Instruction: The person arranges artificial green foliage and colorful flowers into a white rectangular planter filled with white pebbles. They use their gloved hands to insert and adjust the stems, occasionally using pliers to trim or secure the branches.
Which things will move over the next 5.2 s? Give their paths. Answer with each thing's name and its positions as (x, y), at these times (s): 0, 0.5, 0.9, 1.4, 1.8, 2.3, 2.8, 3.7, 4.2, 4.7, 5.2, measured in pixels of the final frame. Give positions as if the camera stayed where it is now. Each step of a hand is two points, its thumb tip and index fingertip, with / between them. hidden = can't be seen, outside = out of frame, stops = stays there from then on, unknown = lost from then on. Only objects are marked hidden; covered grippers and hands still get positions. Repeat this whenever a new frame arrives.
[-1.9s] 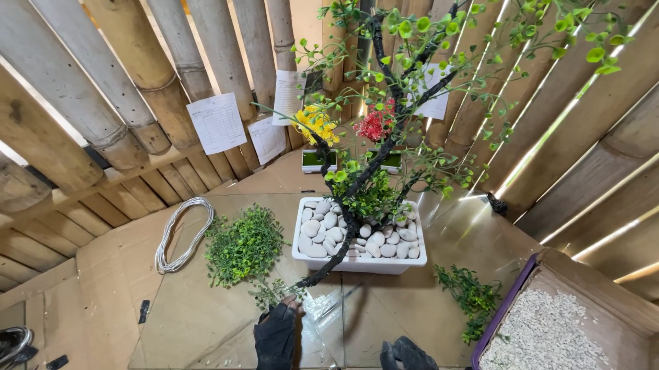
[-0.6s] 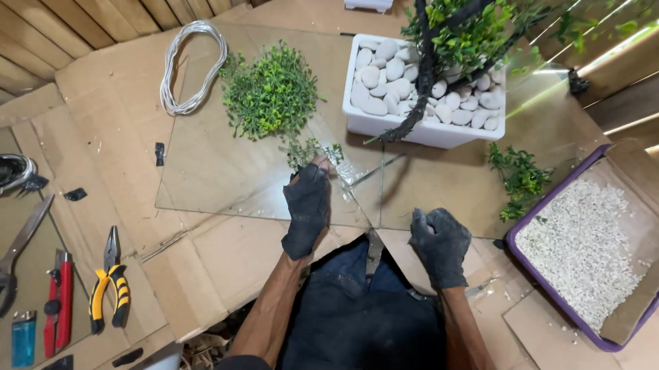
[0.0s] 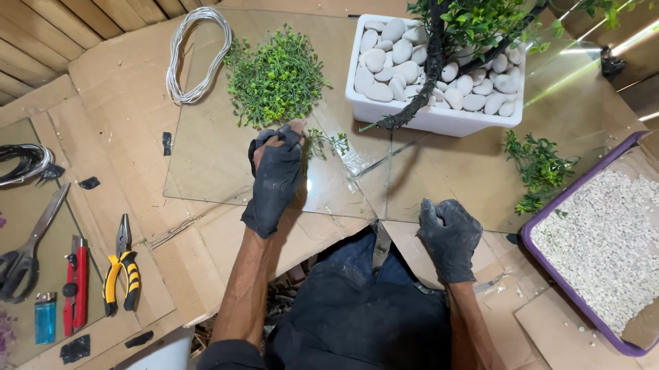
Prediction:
green round-leaf sprig: hidden (300, 140) (319, 123) (308, 130) (304, 144) (297, 144) (291, 140) (231, 7) outside outside outside
green round-leaf sprig: (327, 143) (327, 143) (345, 145) (334, 156) (333, 160) (384, 152) (387, 145) stops
left hand: (293, 147)/(289, 136) (313, 170)/(301, 163) (308, 163)/(300, 150) (312, 158)/(294, 140) (308, 166)/(293, 152) (307, 163)/(301, 159) (303, 152)/(310, 154) (304, 76)/(308, 88) (331, 65)/(334, 82) (344, 20)/outside (407, 5)/outside
right hand: (426, 202)/(438, 225) (427, 205)/(438, 227) (427, 207)/(439, 228) (377, 186)/(391, 170) (353, 172)/(356, 159) (418, 161)/(423, 146) (443, 182)/(447, 159) (448, 183)/(435, 179) (446, 181)/(433, 174) (523, 147)/(512, 135) (401, 3)/outside

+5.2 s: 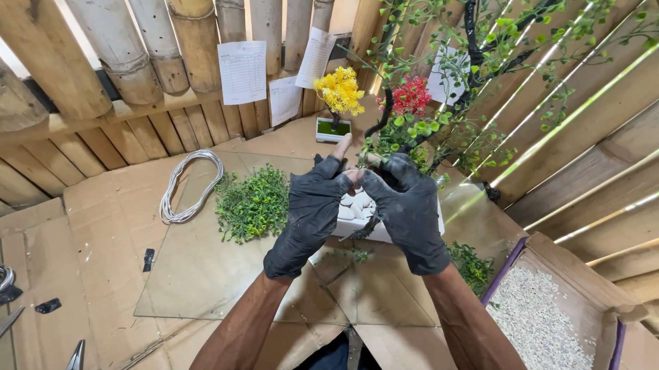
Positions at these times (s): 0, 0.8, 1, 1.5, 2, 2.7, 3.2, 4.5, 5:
green round-leaf sprig: (379, 147) (390, 140) (448, 124) (444, 111) (439, 105) (431, 104) (419, 111) (419, 134) (422, 141)
left hand: (360, 169)/(347, 140) (351, 157)/(348, 133) (359, 137)/(359, 118) (389, 124)/(385, 109) (396, 132)/(388, 109) (398, 128)/(389, 106) (390, 128)/(383, 108) (383, 132)/(379, 116) (381, 136)/(374, 121)
right hand: (357, 171)/(371, 161) (345, 147)/(360, 153) (411, 112)/(420, 125) (398, 101)/(394, 111) (395, 96)/(392, 106) (389, 103)/(387, 108) (385, 106)/(381, 117) (383, 120)/(376, 123) (385, 139)/(387, 119)

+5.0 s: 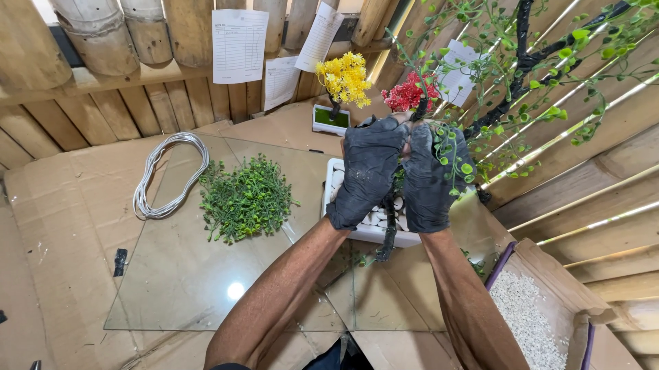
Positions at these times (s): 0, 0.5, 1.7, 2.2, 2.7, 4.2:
green round-leaf sprig: (453, 154) (449, 156) (459, 152) (466, 146) stops
green round-leaf sprig: (360, 260) (360, 260) (360, 260) (360, 260) (360, 260) (331, 258)
left hand: (401, 142)/(395, 125) (420, 148)/(410, 117) (406, 134)/(412, 119) (412, 138)/(401, 119) (363, 211)/(364, 193) (307, 273)/(310, 263)
right hand: (412, 149)/(420, 128) (407, 140)/(421, 130) (422, 139)/(427, 137) (423, 177)/(432, 154) (473, 273)/(474, 258) (397, 302)/(395, 298)

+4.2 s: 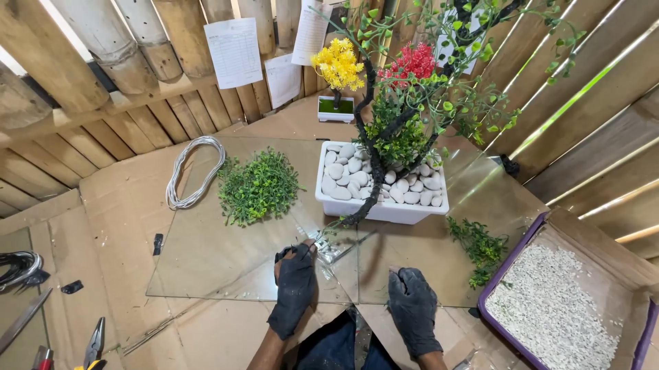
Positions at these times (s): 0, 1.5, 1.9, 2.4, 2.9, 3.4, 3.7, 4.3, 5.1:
green round-leaf sprig: (332, 235) (274, 236) (254, 227) (213, 117) (217, 4) outside outside outside (253, 6)
left hand: (310, 250)/(313, 241) (297, 255)/(297, 246) (283, 230)/(292, 234) (270, 125)/(277, 122) (274, 18)/(285, 16) (293, 6)/(297, 11) (300, 8)/(306, 20) (306, 6)/(313, 18) (313, 8)/(320, 21)
right hand: (394, 274)/(393, 271) (394, 275)/(395, 273) (395, 277)/(393, 270) (445, 230)/(444, 220) (325, 18)/outside (317, 23)/(320, 10) (316, 28)/(319, 13) (313, 23)/(323, 1) (323, 21)/(321, 6)

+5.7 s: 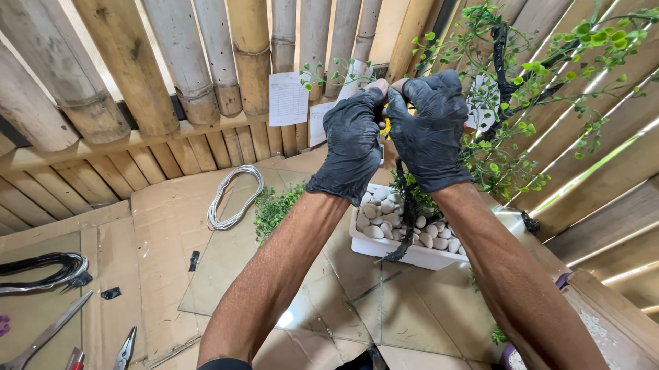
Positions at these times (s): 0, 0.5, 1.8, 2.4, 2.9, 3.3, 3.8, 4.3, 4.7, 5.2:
green round-leaf sprig: (336, 75) (333, 72) (341, 129) hidden hidden hidden hidden hidden hidden hidden
yellow-green leafy sprig: hidden hidden hidden hidden hidden hidden (311, 233) (338, 268) (342, 274) (348, 291)
left hand: (384, 79)/(384, 92) (384, 86)/(384, 92) (369, 202)/(381, 196) (300, 266)/(302, 256) (296, 235)/(282, 228) (301, 243)/(300, 236) (301, 246)/(307, 252) (337, 310)/(344, 291) (322, 267)/(321, 246) (307, 260)/(302, 243)
right hand: (391, 93)/(395, 81) (393, 87)/(401, 98) (430, 319)/(423, 321) (411, 318)/(421, 340) (411, 314)/(423, 339) (413, 314)/(423, 340) (414, 317)/(421, 338) (411, 319)/(421, 329) (345, 298)/(361, 283) (373, 304)/(378, 297)

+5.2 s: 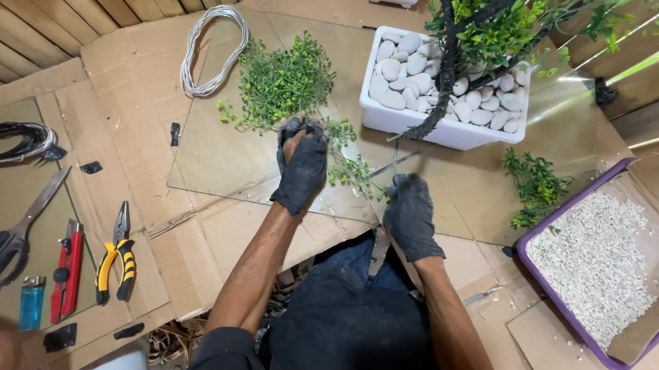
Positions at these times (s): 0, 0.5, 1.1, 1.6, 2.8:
yellow-green leafy sprig: (358, 175) (426, 174) (431, 180) (440, 181) (447, 175)
small green leafy sprig: (341, 154) (387, 169) (405, 165) (352, 133) (351, 149)
left hand: (311, 138)/(305, 118) (305, 136)/(293, 116) (356, 158)/(348, 142) (330, 157)/(321, 140) (413, 177)/(414, 156)
right hand: (386, 189)/(392, 181) (457, 191)/(465, 186) (456, 193)/(454, 188) (467, 198)/(462, 194) (473, 196)/(476, 184)

